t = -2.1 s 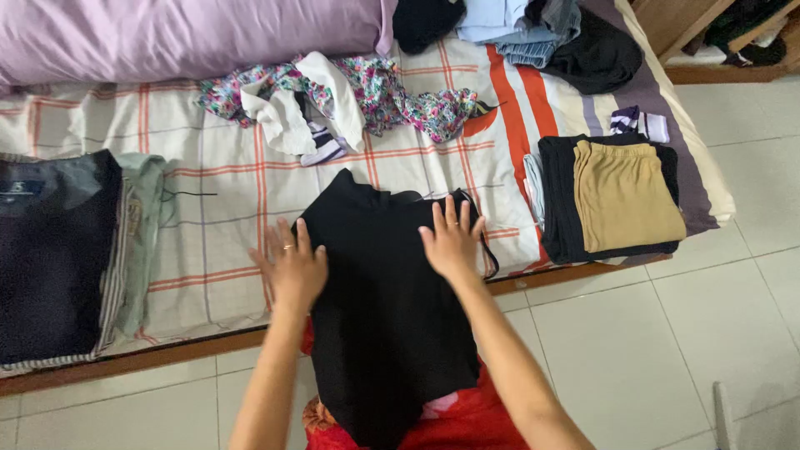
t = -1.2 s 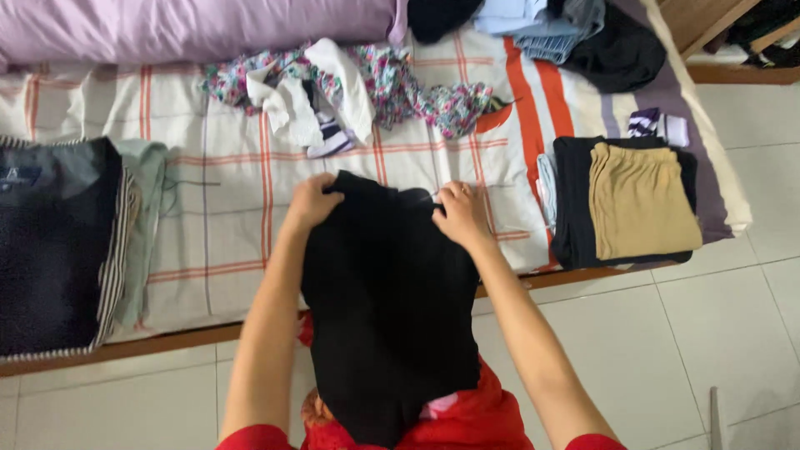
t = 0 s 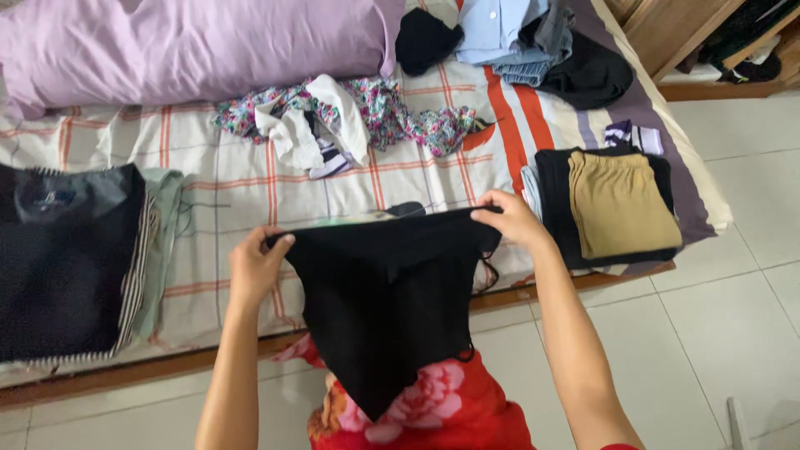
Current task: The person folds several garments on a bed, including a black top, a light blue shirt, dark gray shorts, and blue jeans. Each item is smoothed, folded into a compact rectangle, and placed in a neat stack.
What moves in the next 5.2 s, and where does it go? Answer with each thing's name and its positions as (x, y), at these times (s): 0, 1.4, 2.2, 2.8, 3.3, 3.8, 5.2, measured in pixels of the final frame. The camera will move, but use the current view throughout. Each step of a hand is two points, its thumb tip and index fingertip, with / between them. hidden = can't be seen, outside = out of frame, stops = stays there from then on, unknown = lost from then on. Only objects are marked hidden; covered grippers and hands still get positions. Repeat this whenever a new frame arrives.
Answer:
black top with thin tie straps: (388, 297) (381, 280) (381, 246) stops
left hand: (290, 240)/(283, 234) (367, 377)/(370, 366) (339, 239)/(320, 233) (316, 282)/(294, 277) (361, 239)/(347, 230) (345, 227)/(334, 224) (391, 279)/(385, 248)
right hand: (472, 214)/(477, 205) (445, 317)/(435, 310) (440, 235)/(449, 221) (451, 253)/(466, 241) (484, 289)/(489, 268) (450, 271)/(459, 231) (449, 261)/(453, 237)

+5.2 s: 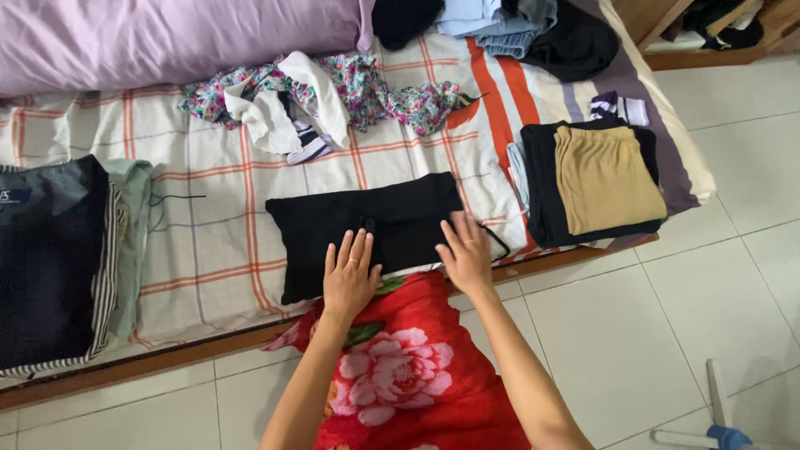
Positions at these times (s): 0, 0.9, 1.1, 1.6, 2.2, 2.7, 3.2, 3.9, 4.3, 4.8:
black top with thin tie straps: (369, 233) (352, 244) (350, 241) (352, 241) (354, 239) (340, 242) (327, 250) (322, 244) (317, 247) (323, 242)
left hand: (378, 267)/(371, 235) (425, 215)/(407, 210) (407, 209)/(395, 209) (447, 231)/(415, 207) (425, 220)/(417, 208) (392, 222)/(379, 205) (305, 252)/(291, 216) (370, 285)/(358, 250) (369, 281)/(353, 247) (319, 242)/(320, 215)
right hand: (437, 246)/(440, 221) (411, 255)/(412, 220) (439, 247)/(452, 225) (433, 273)/(437, 256) (409, 297)/(418, 273) (417, 309)/(415, 289) (385, 280)/(392, 257) (360, 186)/(364, 187) (334, 209)/(331, 197) (333, 226)/(333, 202)

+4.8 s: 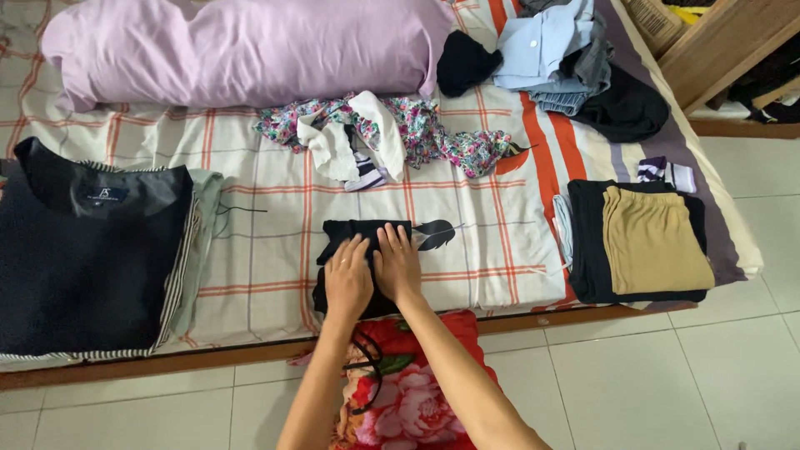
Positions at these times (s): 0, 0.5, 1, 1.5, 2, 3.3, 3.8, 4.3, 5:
black top with thin tie straps: (365, 265) (362, 262) (359, 269) (416, 272) (518, 303) (431, 295) (393, 323) (90, 280) (88, 267)
left hand: (362, 264)/(368, 239) (373, 267)/(365, 242) (404, 271)/(383, 251) (417, 253)/(412, 239) (514, 311)/(470, 231) (404, 275)/(381, 260) (358, 301)/(355, 258) outside (307, 259)/(288, 226)
right hand: (375, 251)/(378, 228) (373, 251)/(377, 225) (396, 266)/(411, 245) (449, 274)/(449, 266) (541, 336)/(554, 297) (459, 316)/(464, 311) (422, 312)/(434, 293) (166, 237)/(195, 213) (279, 252)/(278, 232)

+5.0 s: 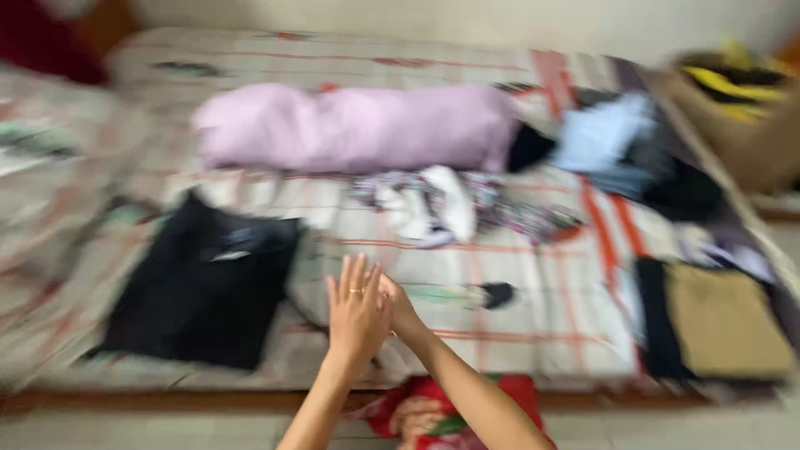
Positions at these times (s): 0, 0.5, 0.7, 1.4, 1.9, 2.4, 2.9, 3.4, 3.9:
black sleeveless top: (529, 148) (529, 148) (529, 148) (557, 209) (518, 402) (511, 414) (480, 417) outside (486, 387)
left hand: (390, 300)/(380, 268) (537, 289)/(534, 262) (526, 284)/(529, 260) (538, 283)/(520, 255) (451, 360)/(450, 377) (410, 399)/(420, 370) (423, 416)/(448, 362) outside (394, 346)/(374, 336)
right hand: (361, 292)/(361, 275) (567, 255)/(569, 245) (562, 217)/(559, 210) (553, 239)/(549, 238) (584, 358)/(580, 350) (657, 368)/(675, 354) (518, 407)/(525, 396) outside/(670, 421) (546, 264)/(568, 230)

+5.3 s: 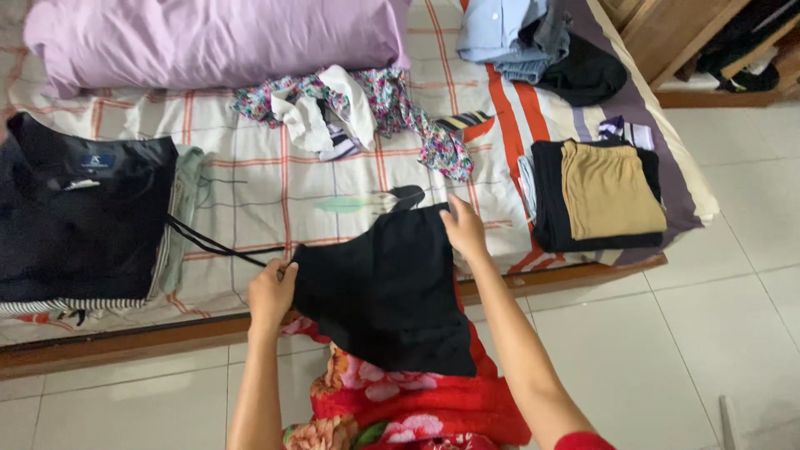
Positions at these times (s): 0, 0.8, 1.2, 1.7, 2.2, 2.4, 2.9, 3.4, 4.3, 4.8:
black sleeveless top: (388, 290) (373, 270) (377, 262) (374, 268) (369, 261) (380, 269) (376, 262) (382, 292) (413, 342) (393, 299)
left hand: (296, 266)/(290, 268) (331, 217)/(323, 208) (310, 238)/(287, 213) (331, 233)/(312, 208) (384, 176)/(382, 165) (382, 174)/(376, 165) (288, 208)/(287, 200) (274, 257)/(282, 248) (231, 393)/(221, 374) (309, 266)/(300, 259)
right hand: (441, 210)/(448, 195) (376, 204)/(377, 182) (410, 199)/(419, 177) (405, 204)/(408, 182) (395, 205)/(400, 179) (408, 196)/(422, 171) (435, 177)/(430, 151) (460, 271)/(447, 263) (578, 303)/(573, 287) (484, 232)/(478, 220)

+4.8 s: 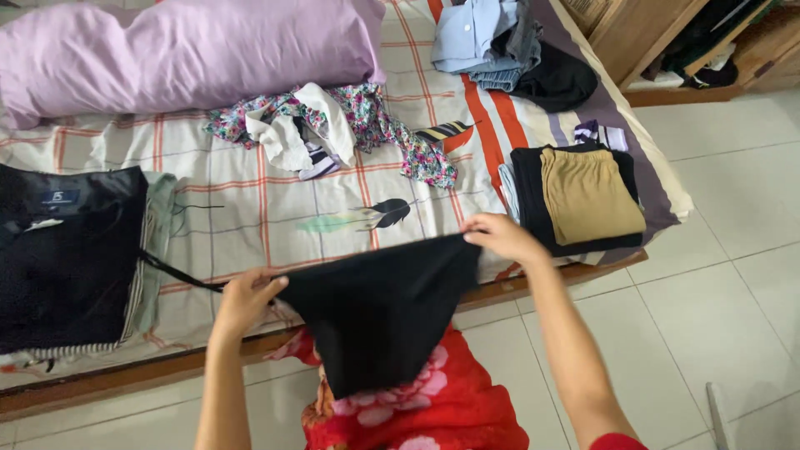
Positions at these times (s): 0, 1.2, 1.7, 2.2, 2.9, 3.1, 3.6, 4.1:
black sleeveless top: (379, 312) (370, 266) (374, 272) (376, 273) (374, 250) (366, 248) stops
left hand: (291, 284)/(281, 277) (330, 308)/(289, 295) (311, 342)/(305, 339) (324, 349)/(326, 341) (308, 269)/(297, 259) (313, 272)/(295, 265) (336, 255)/(324, 242) (397, 240)/(389, 233)
right hand: (465, 238)/(459, 226) (437, 286)/(440, 276) (467, 286)/(465, 282) (477, 318)/(479, 311) (448, 209)/(468, 191) (412, 229)/(424, 204) (442, 214)/(446, 191) (443, 204)/(442, 192)

